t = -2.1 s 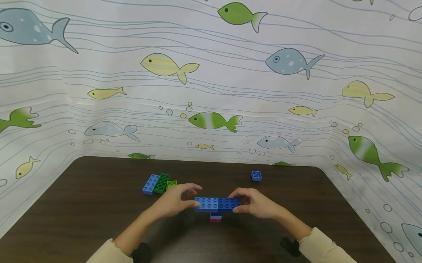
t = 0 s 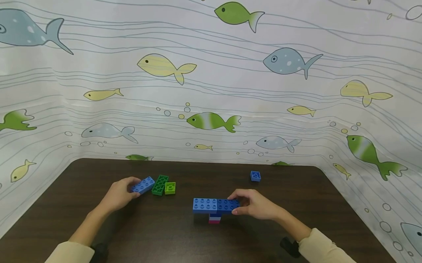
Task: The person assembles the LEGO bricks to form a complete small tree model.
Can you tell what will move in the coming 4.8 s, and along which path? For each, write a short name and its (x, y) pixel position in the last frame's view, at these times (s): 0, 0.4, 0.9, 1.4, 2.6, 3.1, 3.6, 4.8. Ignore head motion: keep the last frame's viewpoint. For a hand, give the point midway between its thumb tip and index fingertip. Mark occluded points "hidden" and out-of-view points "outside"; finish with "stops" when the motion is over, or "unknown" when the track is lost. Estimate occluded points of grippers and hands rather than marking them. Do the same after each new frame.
long light blue 2x4 brick: (143, 186) (153, 179) (189, 187) (208, 198) (212, 200) stops
left hand: (134, 190) (144, 184) (179, 190) (200, 200) (204, 203) stops

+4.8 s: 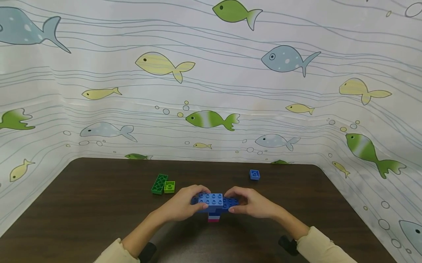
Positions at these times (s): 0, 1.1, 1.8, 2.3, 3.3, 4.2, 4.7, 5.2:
small light blue 2x2 brick: (255, 175) (255, 175) (255, 175) (255, 175) (255, 175) (254, 176) (255, 182) (257, 188)
right hand: (224, 205) (218, 202) (217, 202) (218, 203) (248, 176) (250, 179) (250, 183) (253, 189)

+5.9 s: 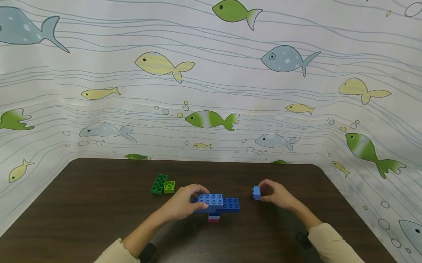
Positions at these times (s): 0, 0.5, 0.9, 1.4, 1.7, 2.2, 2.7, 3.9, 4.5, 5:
small light blue 2x2 brick: (256, 193) (259, 194) (259, 194) (246, 189) (236, 196) (228, 200) stops
right hand: (257, 195) (254, 194) (255, 194) (246, 191) (235, 198) (227, 202) (226, 201) (226, 204) stops

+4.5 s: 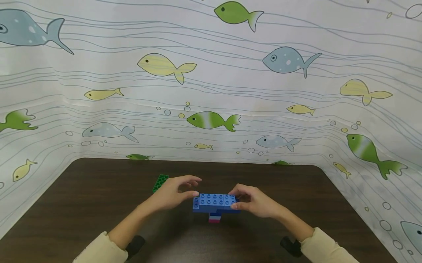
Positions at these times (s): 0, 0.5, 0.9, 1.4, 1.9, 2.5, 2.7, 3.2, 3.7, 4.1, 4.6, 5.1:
dark green 2x4 brick: (160, 182) (160, 182) (160, 184) (154, 185) (156, 187) (154, 187) (154, 186) (153, 185) (154, 190) (155, 191) (154, 191) (161, 178)
left hand: (195, 189) (162, 183) (157, 191) (150, 192) (147, 191) (145, 188) (145, 187) (146, 191) (144, 193) (148, 194) (146, 194) (151, 182)

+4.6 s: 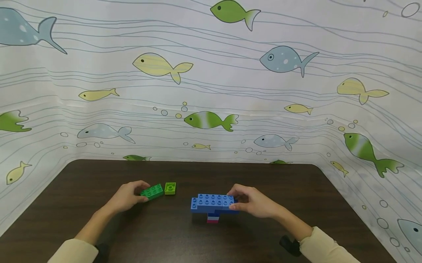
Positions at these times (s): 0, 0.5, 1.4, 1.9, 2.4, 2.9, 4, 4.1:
dark green 2x4 brick: (152, 192) (158, 179) (210, 190) (216, 196) stops
left hand: (143, 196) (148, 183) (201, 191) (209, 197) stops

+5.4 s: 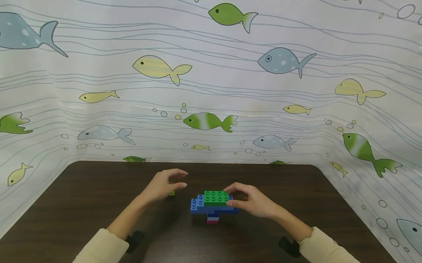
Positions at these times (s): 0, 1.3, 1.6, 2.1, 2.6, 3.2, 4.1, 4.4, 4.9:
small lime green 2x2 brick: (171, 194) (170, 191) (168, 193) (167, 192) (166, 191) (186, 181) (218, 193) stops
left hand: (183, 182) (165, 192) (161, 195) (164, 194) (163, 192) (181, 183) (213, 193) stops

